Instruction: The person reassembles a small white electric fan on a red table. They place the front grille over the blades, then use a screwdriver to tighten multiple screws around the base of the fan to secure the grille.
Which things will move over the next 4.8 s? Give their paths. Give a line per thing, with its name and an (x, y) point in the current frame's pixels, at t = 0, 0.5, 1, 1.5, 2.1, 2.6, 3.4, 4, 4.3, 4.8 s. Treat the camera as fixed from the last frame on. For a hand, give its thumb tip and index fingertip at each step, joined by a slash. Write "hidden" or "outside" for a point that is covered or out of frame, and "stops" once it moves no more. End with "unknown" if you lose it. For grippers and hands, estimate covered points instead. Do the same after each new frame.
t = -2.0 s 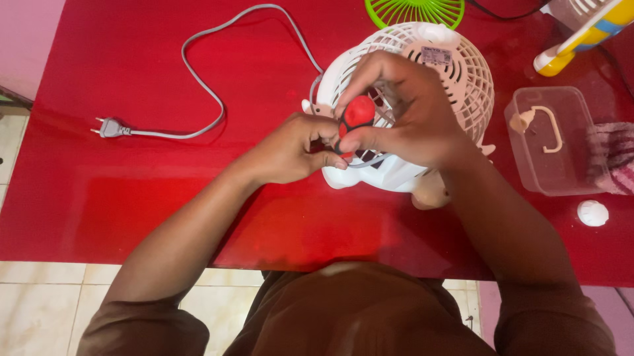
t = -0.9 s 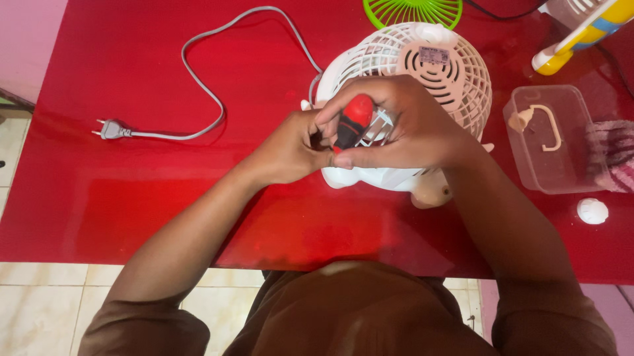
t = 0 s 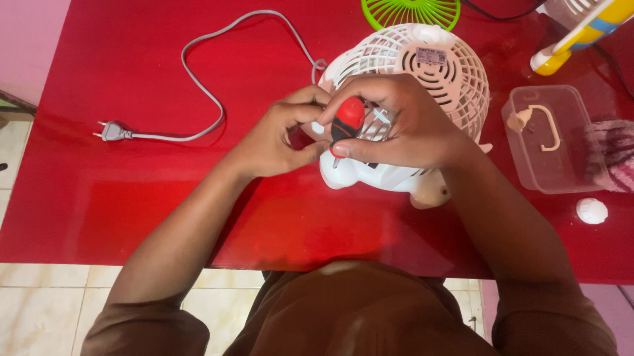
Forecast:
left hand: (328, 151)/(343, 127) (334, 133)/(339, 116) (338, 163)/(347, 153) (342, 167)/(342, 155) (346, 167)/(345, 149) (344, 162)/(353, 148) (346, 164)/(349, 150) (344, 164)/(351, 156) (342, 162)/(348, 150) (344, 166)/(348, 146)

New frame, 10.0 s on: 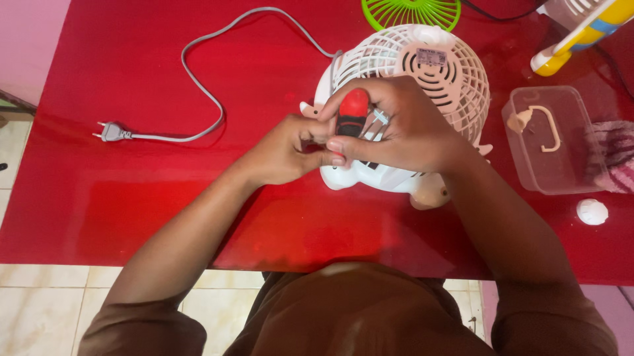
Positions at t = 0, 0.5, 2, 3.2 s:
right hand: (335, 151)/(329, 123) (338, 145)/(329, 123) (333, 139)/(314, 91) (335, 145)/(323, 115)

